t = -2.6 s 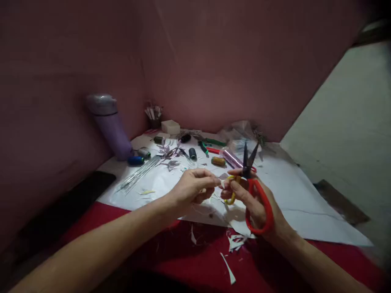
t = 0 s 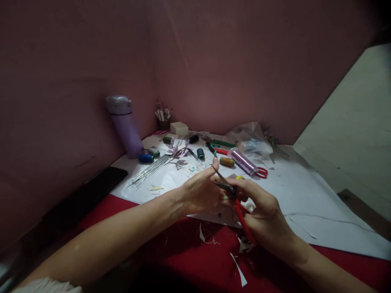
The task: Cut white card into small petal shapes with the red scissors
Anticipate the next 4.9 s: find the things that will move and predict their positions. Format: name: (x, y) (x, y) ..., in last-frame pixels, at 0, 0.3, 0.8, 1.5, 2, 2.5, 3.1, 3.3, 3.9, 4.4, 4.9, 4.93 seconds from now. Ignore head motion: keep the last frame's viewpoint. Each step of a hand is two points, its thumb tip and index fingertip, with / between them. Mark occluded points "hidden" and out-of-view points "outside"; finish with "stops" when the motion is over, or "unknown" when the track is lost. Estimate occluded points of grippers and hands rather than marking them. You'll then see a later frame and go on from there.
red and yellow handled scissors: (234, 193) (235, 190) (246, 186) (256, 178) (265, 171) (267, 173) (297, 168) (298, 167) (296, 167) (302, 165) (282, 170) (283, 170)
small white card petal: (219, 173) (218, 171) (232, 182) (232, 187) (209, 157) (196, 148) hidden hidden hidden hidden hidden hidden
white card piece with pinkish-brown printed back: (248, 218) (248, 218) (248, 218) (248, 218) (248, 218) (248, 218) (248, 218) (248, 218) (254, 216) (239, 177) (238, 167) (239, 165)
left hand: (218, 158)/(237, 187) (220, 161)/(229, 188) (237, 183)/(235, 189) (233, 185)/(230, 190) (212, 155)/(209, 161) (195, 149)/(197, 147) (215, 166)/(217, 165) (238, 204)/(242, 200) (246, 219)/(252, 204) (238, 167)/(237, 169) (227, 165)/(224, 160) (228, 165)/(225, 161)
right hand: (228, 202)/(222, 183) (235, 200)/(224, 186) (234, 192)/(232, 181) (236, 187)/(241, 176) (241, 181)/(249, 172) (243, 180)/(251, 170) (266, 168)/(282, 160) (266, 168)/(282, 160) (267, 168)/(283, 160) (271, 166)/(286, 159) (254, 175)/(265, 165) (254, 174)/(265, 165)

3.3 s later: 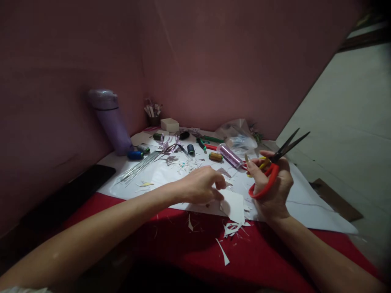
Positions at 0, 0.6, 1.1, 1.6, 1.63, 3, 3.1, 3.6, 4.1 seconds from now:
red and yellow handled scissors: (274, 160) (272, 159) (277, 158) (260, 162) (261, 163) (249, 166) (249, 166) (249, 165) (243, 169)
white card piece with pinkish-brown printed back: (233, 206) (238, 205) (224, 170) (223, 161) (223, 159) (216, 177) (215, 177) (219, 181) (214, 176)
left hand: (223, 196)/(227, 192) (231, 209)/(237, 194) (224, 162)/(222, 163) (213, 159)/(210, 155) (214, 159)/(211, 155) (220, 168)/(220, 168) (220, 169)/(220, 166) (221, 177)/(218, 170) (219, 172)/(210, 170)
right hand: (248, 161)/(261, 154) (249, 161)/(262, 154) (252, 160)/(265, 153) (237, 167)/(247, 158) (237, 167)/(246, 158) (230, 173)/(235, 162) (231, 172)/(236, 162) (229, 171)/(236, 163) (227, 175)/(230, 165)

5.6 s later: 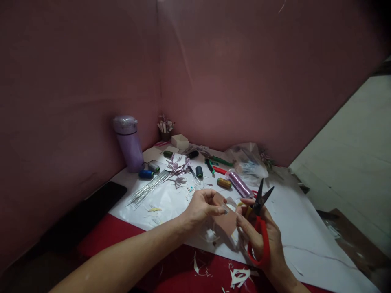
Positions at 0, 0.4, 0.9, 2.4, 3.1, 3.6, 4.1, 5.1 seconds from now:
red and yellow handled scissors: (257, 209) (257, 209) (260, 208) (266, 204) (270, 204) (268, 203) (266, 204) (264, 203)
white card piece with pinkish-brown printed back: (225, 216) (225, 219) (225, 217) (232, 207) (228, 170) (183, 131) hidden hidden
left hand: (229, 213)/(220, 207) (229, 213)/(220, 207) (230, 212)/(221, 207) (228, 212)/(245, 213) (222, 165)/(221, 167) (184, 127)/(181, 128) (176, 132)/(172, 131) (179, 153)/(178, 152)
right hand: (238, 214)/(242, 203) (236, 212)/(242, 202) (239, 213)/(244, 202) (244, 206)/(250, 198) (247, 204)/(253, 198) (245, 203)/(252, 199) (244, 207)/(251, 200) (242, 205)/(248, 199)

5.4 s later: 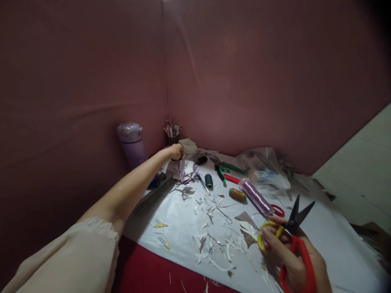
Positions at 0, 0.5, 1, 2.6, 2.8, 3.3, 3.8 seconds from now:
red and yellow handled scissors: (291, 228) (292, 226) (291, 227) (295, 229) (295, 229) (299, 229) (333, 236)
dark green thread spool: (177, 157) (202, 162) (206, 167) stops
unfolded cardboard box: hidden hidden (178, 165) (201, 123) (193, 122) (183, 159) (175, 162)
left hand: (187, 158)/(186, 155) (212, 161)/(211, 158) (192, 156)/(191, 154) (200, 106)/(199, 105) (193, 109)/(197, 104) (191, 153)/(189, 150) (220, 160)/(221, 161)
right hand: (263, 229)/(270, 219) (264, 226)/(270, 218) (263, 227)/(270, 219) (267, 230)/(272, 220) (267, 228)/(272, 219) (269, 227)/(275, 221) (293, 222)/(306, 214)

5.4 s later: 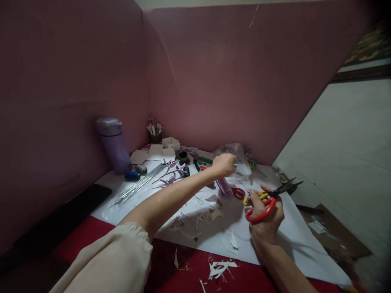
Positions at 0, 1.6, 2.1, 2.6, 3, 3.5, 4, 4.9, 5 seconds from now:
red and yellow handled scissors: (274, 195) (265, 194) (264, 195) (263, 196) (259, 195) (260, 196) (257, 195) (245, 201) (240, 204)
right hand: (252, 188)/(262, 184) (244, 191)/(253, 186) (243, 191)/(252, 187) (242, 192)/(250, 187) (237, 193)/(247, 188) (238, 197)/(248, 192) (237, 195)/(246, 190) (226, 203)/(233, 193) (224, 205)/(228, 194)

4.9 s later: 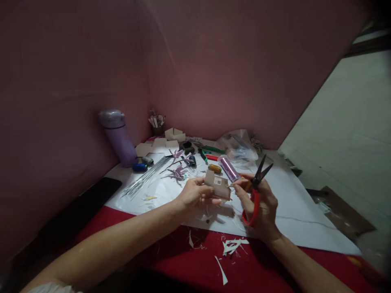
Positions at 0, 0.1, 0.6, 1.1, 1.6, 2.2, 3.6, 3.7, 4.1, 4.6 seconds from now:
red and yellow handled scissors: (255, 183) (250, 186) (244, 195) (243, 193) (243, 189) (237, 197) (237, 192) (226, 205) (215, 251) (224, 193)
white card piece with pinkish-brown printed back: (218, 185) (217, 187) (219, 203) (216, 213) (218, 219) (217, 225) (208, 196) (206, 192) (191, 170) (189, 170)
left hand: (217, 192)/(221, 182) (219, 197)/(221, 184) (220, 212)/(226, 198) (222, 196)/(219, 205) (227, 208)/(220, 211) (226, 205)/(221, 216) (206, 183)/(205, 189) (201, 179)/(201, 186) (185, 163)/(189, 165) (185, 164)/(187, 166)
right hand: (235, 186)/(242, 176) (233, 188)/(238, 178) (227, 195)/(231, 184) (227, 196)/(228, 184) (225, 196)/(230, 185) (223, 200)/(225, 188) (222, 207)/(222, 194) (221, 223)/(214, 210) (229, 254)/(212, 261) (217, 212)/(216, 202)

